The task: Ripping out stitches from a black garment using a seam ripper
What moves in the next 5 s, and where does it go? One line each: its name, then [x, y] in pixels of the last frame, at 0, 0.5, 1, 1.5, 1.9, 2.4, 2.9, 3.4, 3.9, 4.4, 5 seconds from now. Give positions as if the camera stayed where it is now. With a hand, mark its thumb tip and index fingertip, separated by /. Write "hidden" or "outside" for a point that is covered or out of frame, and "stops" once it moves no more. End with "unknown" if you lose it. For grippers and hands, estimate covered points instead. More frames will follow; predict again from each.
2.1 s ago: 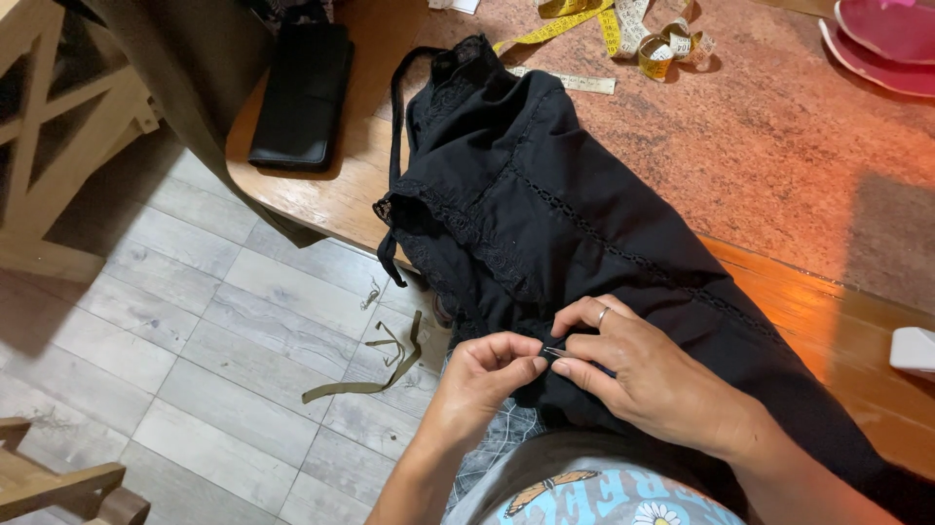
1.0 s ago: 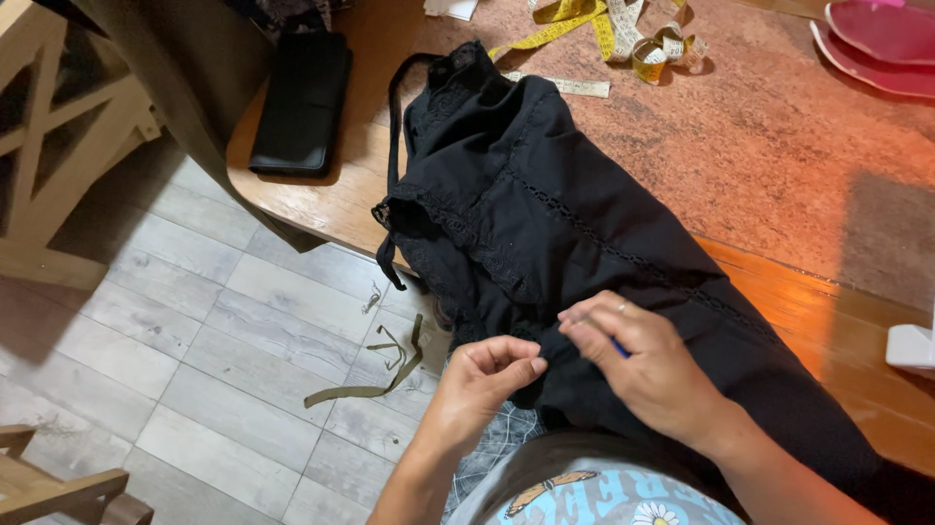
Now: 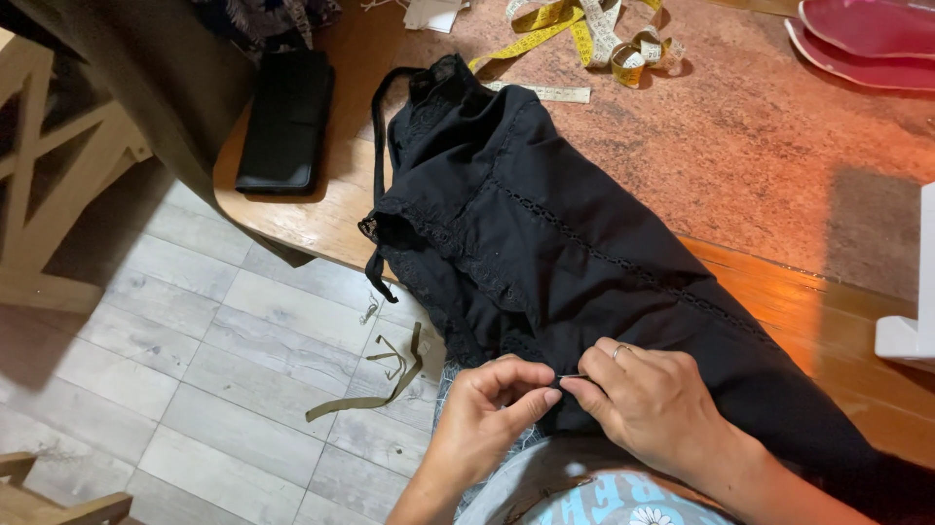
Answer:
black lace-trimmed garment: [592, 270] [598, 279] [603, 278] [605, 280] [604, 279] [601, 279] [600, 280] [599, 278] [599, 277] [586, 272] [579, 301]
blue-handled thread snips: [579, 379] [575, 465] [587, 380] [595, 408] [611, 410] [627, 342] [625, 340] [628, 340] [627, 339] [627, 316] [455, 189]
left hand: [557, 393]/[556, 380] [544, 372]/[546, 368] [557, 391]/[559, 378] [562, 387]/[565, 387] [545, 394]/[545, 359] [551, 402]/[534, 376] [558, 389]/[561, 358] [530, 372]/[523, 359] [522, 359]/[517, 355] [537, 387]/[531, 361] [539, 381]/[523, 367]
right hand: [563, 381]/[596, 382] [537, 458]/[582, 453] [563, 387]/[608, 383] [569, 406]/[618, 412] [567, 439]/[608, 418] [589, 345]/[624, 344] [589, 343]/[620, 340] [589, 344]/[622, 341] [590, 343]/[622, 342] [588, 325]/[613, 325] [465, 201]/[473, 178]

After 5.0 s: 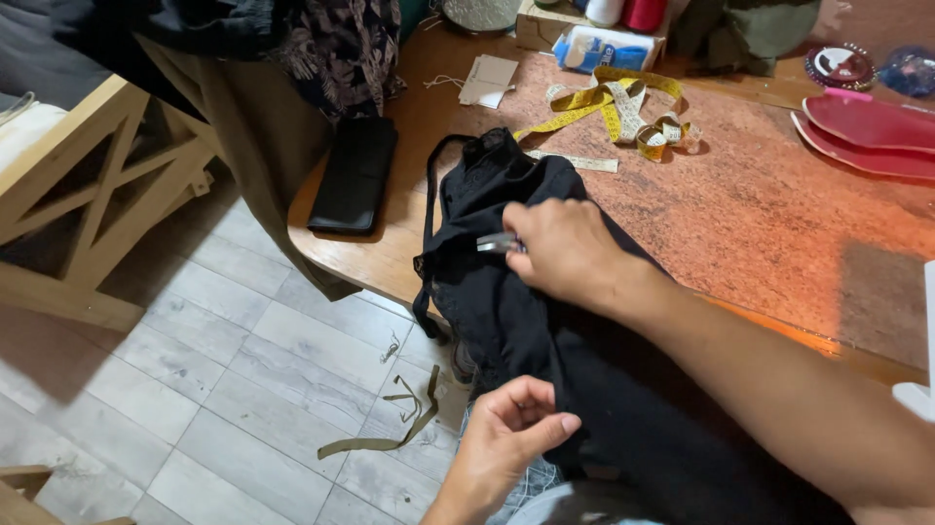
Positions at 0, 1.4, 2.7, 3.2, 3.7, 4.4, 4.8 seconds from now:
black lace-trimmed garment: [614, 350] [647, 325] [641, 314] stops
blue-handled thread snips: [504, 244] [638, 424] [645, 395] stops
left hand: [576, 421]/[561, 408] [569, 394]/[580, 379] [588, 398]/[577, 382] [582, 390]/[580, 386] [566, 386]/[567, 390] [580, 425]/[560, 408] [573, 394]/[575, 400]
right hand: [512, 255]/[520, 235] [589, 438]/[596, 410] [597, 389]/[594, 385] [597, 389]/[592, 395] [594, 394]/[593, 398] stops

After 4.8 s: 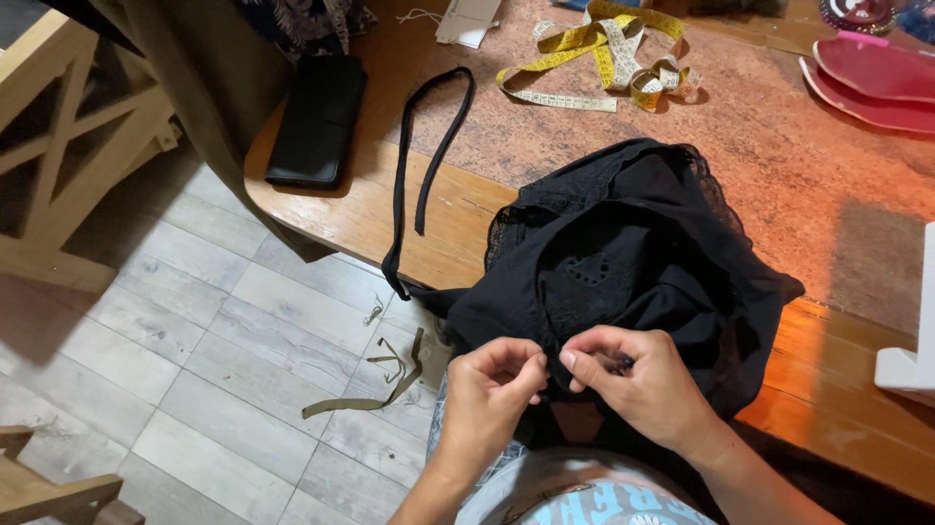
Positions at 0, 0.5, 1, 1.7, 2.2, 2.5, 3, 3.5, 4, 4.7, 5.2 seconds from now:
blue-handled thread snips: [615, 362] [591, 339] [591, 341] [591, 341] [590, 341] [590, 341] [588, 343] [590, 344] [589, 356] [605, 371] [672, 380]
left hand: [546, 357]/[548, 363] [534, 350]/[544, 355] [529, 357]/[533, 366] [519, 364]/[524, 372] [542, 360]/[541, 363] [538, 357]/[538, 362] [531, 364]/[531, 376] [525, 355]/[534, 372] [514, 351]/[523, 367] [508, 343]/[521, 354] [557, 348]/[575, 325]
right hand: [565, 358]/[562, 361] [545, 339]/[551, 359] [544, 342]/[552, 361] [543, 341]/[557, 363] [541, 340]/[550, 362] [541, 341]/[550, 362] [543, 341]/[556, 365] [541, 342]/[548, 360] [539, 373]/[559, 374] [555, 389]/[565, 373] [614, 392]/[616, 370]

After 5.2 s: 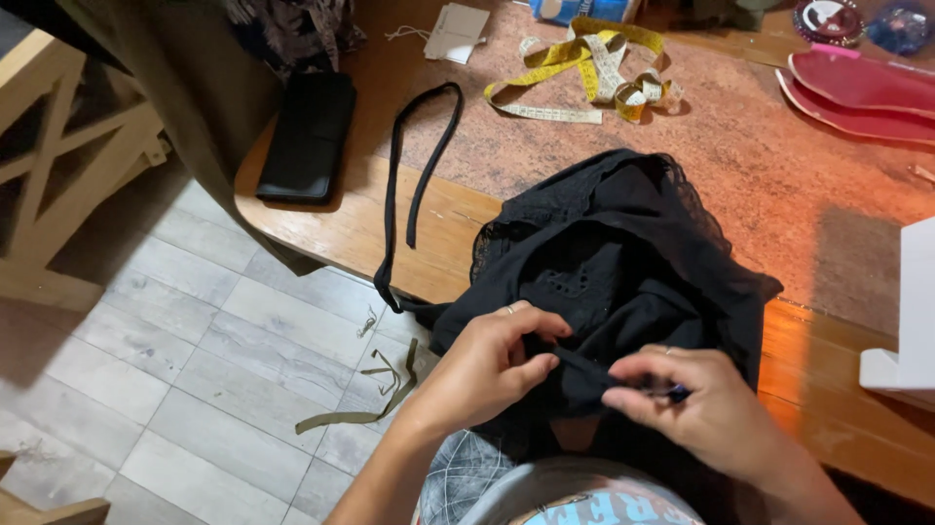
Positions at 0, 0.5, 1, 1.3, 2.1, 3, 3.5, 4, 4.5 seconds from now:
black lace-trimmed garment: [611, 289] [613, 290] [620, 284] [620, 284] [622, 283] [626, 283] [627, 275] [634, 291] [630, 271]
blue-handled thread snips: [666, 391] [700, 353] [613, 387] [607, 384] [635, 352] [590, 368] [645, 328] [595, 372] [545, 316]
left hand: [552, 361]/[569, 338] [558, 364]/[558, 350] [566, 368]/[564, 364] [569, 368]/[563, 366] [568, 369]/[561, 365] [561, 365]/[563, 362] [571, 353]/[566, 350] [522, 274]/[525, 288] [463, 263]/[477, 262]
right hand: [609, 404]/[610, 381] [672, 357]/[665, 334] [587, 381]/[596, 398] [579, 377]/[589, 391] [627, 329]/[600, 346] [568, 361]/[569, 344] [605, 316]/[600, 324] [567, 378]/[571, 365] [539, 320]/[544, 310]

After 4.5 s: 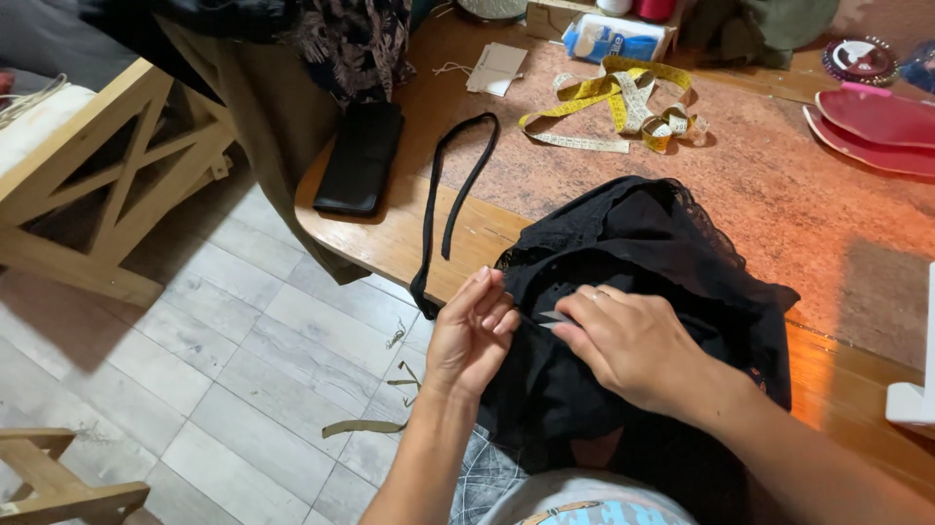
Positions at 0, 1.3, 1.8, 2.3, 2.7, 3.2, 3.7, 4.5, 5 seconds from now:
black lace-trimmed garment: [643, 284] [627, 364] [623, 349] [617, 323] [612, 299] [773, 177] [640, 174] [644, 200] [645, 190]
blue-handled thread snips: [561, 321] hidden hidden hidden [753, 349] outside [712, 175] [783, 359] [744, 364]
left hand: [489, 271]/[502, 270] [399, 456]/[384, 425] unknown

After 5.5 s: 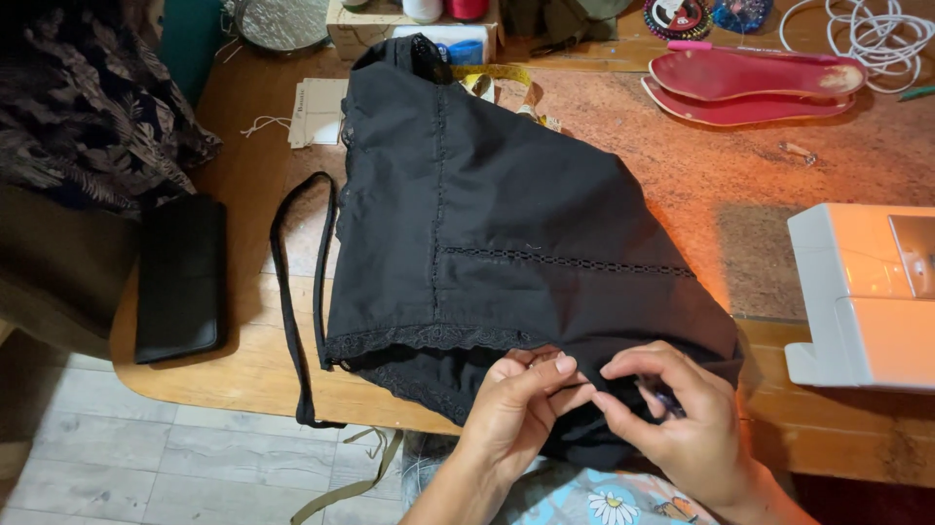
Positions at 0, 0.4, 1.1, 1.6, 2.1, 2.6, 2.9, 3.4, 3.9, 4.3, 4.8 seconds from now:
black lace-trimmed garment: [519, 248] [515, 252] [516, 262] [519, 258] [521, 262] [523, 261] [524, 256] [530, 262] [545, 272] [553, 279] [551, 280]
blue-handled thread snips: [659, 394] [664, 366] [663, 359] [663, 365] [629, 314] [636, 298] [657, 283] [680, 285] [734, 299] [716, 292] [722, 326]
left hand: [573, 362]/[565, 358] [553, 362]/[556, 358] [402, 378]/[391, 369] [501, 400]/[522, 404] [502, 341]/[485, 350] [486, 333]/[467, 341] [407, 337]/[393, 325] [370, 336]/[374, 322] [564, 329]/[552, 353] [575, 355]/[567, 363] [582, 374]/[577, 372]
right hand: [602, 394]/[614, 375] [608, 382]/[622, 366] [609, 376]/[620, 367] [614, 370]/[612, 360] [625, 330]/[607, 336] [628, 320]/[608, 321] [655, 308]/[631, 297] [658, 308]/[642, 299] [682, 295]/[677, 287] [665, 308]/[670, 273] [710, 336]/[714, 323]

